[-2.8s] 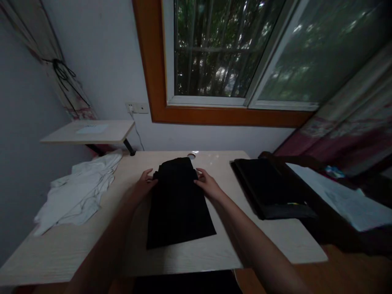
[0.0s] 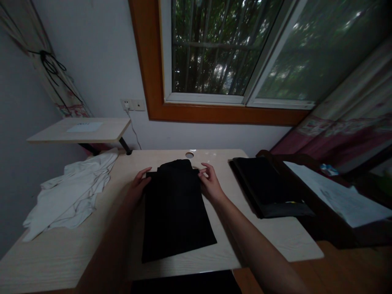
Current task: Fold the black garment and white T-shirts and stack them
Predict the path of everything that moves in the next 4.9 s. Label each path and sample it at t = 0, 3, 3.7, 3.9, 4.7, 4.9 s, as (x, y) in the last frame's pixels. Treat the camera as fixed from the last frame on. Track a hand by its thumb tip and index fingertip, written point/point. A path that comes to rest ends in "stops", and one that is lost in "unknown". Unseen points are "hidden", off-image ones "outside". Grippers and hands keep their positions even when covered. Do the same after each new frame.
black garment: (176, 211) (174, 178) (175, 182) stops
left hand: (151, 177)/(150, 168) (156, 179)/(151, 170) (149, 203)/(137, 184) (149, 205)/(143, 188) (163, 193)/(165, 181) (162, 197)/(165, 185)

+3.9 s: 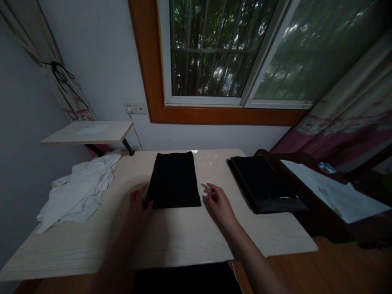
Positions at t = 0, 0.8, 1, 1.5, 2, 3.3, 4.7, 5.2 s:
black garment: (174, 180) (174, 180) (174, 180) (176, 187) (177, 192) (176, 194) (177, 197) (177, 197)
left hand: (150, 200)/(145, 185) (163, 190)/(165, 179) (163, 194)/(165, 182) (158, 192)/(162, 192) (157, 192)/(158, 198) (156, 190)/(161, 184) (155, 192)/(161, 190) (173, 191)/(177, 182)
right hand: (207, 196)/(207, 185) (179, 188)/(183, 176) (183, 191)/(186, 178) (196, 195)/(192, 187) (199, 191)/(197, 196) (194, 185)/(190, 181) (196, 184)/(192, 185) (196, 185)/(192, 185)

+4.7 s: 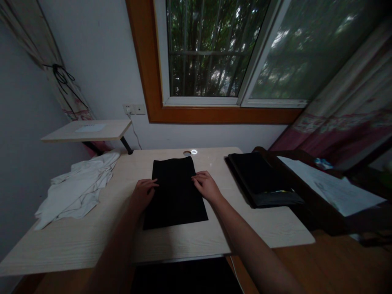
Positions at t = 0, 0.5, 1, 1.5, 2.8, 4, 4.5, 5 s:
left hand: (153, 188)/(159, 186) (170, 187)/(175, 179) (169, 171)/(168, 162) (169, 172)/(168, 163) (149, 175)/(151, 167) (145, 188)/(147, 180) stops
right hand: (194, 180)/(190, 181) (194, 180)/(190, 181) (194, 180)/(191, 181) (172, 172)/(172, 163) (200, 170)/(199, 165) (206, 180)/(202, 174) stops

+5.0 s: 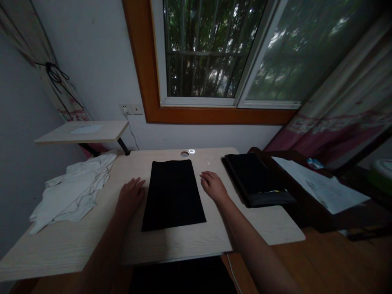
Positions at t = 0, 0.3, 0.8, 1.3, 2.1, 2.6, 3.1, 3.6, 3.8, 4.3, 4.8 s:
black garment: (173, 195) (173, 195) (173, 195) (173, 195) (173, 195) (173, 194) (173, 194) (174, 193) (175, 193) (172, 176) (172, 175)
left hand: (142, 189)/(144, 182) (142, 188)/(145, 181) (142, 188)/(144, 181) (142, 188)/(145, 181) (142, 184)/(140, 177) (156, 182)/(150, 176) (161, 183)/(153, 172) (158, 182)/(154, 169) (160, 183)/(157, 172) (158, 164)/(153, 151) (156, 187)/(151, 169)
right hand: (203, 180)/(199, 176) (204, 179)/(200, 176) (204, 178)/(200, 176) (204, 179)/(200, 176) (200, 182)/(199, 175) (192, 183)/(193, 172) (189, 183)/(189, 171) (194, 183)/(191, 171) (193, 182)/(189, 177) (193, 160)/(190, 159) (195, 183)/(193, 186)

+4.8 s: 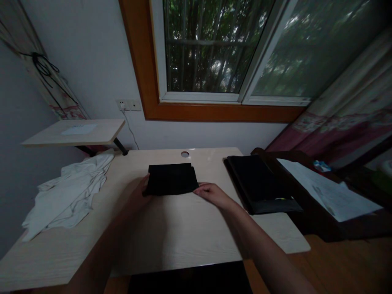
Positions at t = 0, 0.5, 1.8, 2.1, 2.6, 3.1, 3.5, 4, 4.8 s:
black garment: (171, 180) (171, 192) (175, 201) (175, 203) (175, 199) (174, 198) (174, 198) (174, 198) (178, 204)
left hand: (154, 192)/(149, 173) (153, 195)/(143, 182) (158, 202)/(150, 181) (157, 203)/(150, 181) (153, 192)/(142, 176) (148, 189)/(145, 177) (165, 197)/(169, 189) (166, 195)/(167, 183) (153, 194)/(152, 193)
right hand: (196, 190)/(193, 192) (192, 187)/(195, 174) (192, 192)/(191, 181) (195, 194)/(193, 181) (193, 186)/(193, 177) (196, 186)/(196, 177) (196, 188)/(191, 177) (187, 192)/(186, 179) (197, 188)/(196, 177)

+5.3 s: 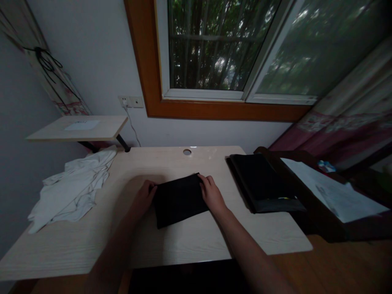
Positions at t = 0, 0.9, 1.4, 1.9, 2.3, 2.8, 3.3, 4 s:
left hand: (155, 187)/(155, 187) (188, 204)/(192, 193) (184, 197)/(180, 184) (176, 194)/(173, 181) (172, 193)/(170, 181) (157, 193)/(160, 181) (142, 199)/(146, 185) (151, 215)/(158, 200)
right hand: (202, 184)/(197, 175) (203, 184)/(198, 176) (203, 183)/(198, 176) (188, 189)/(182, 179) (182, 191)/(181, 177) (199, 187)/(196, 175) (213, 192)/(206, 185) (206, 209)/(200, 203)

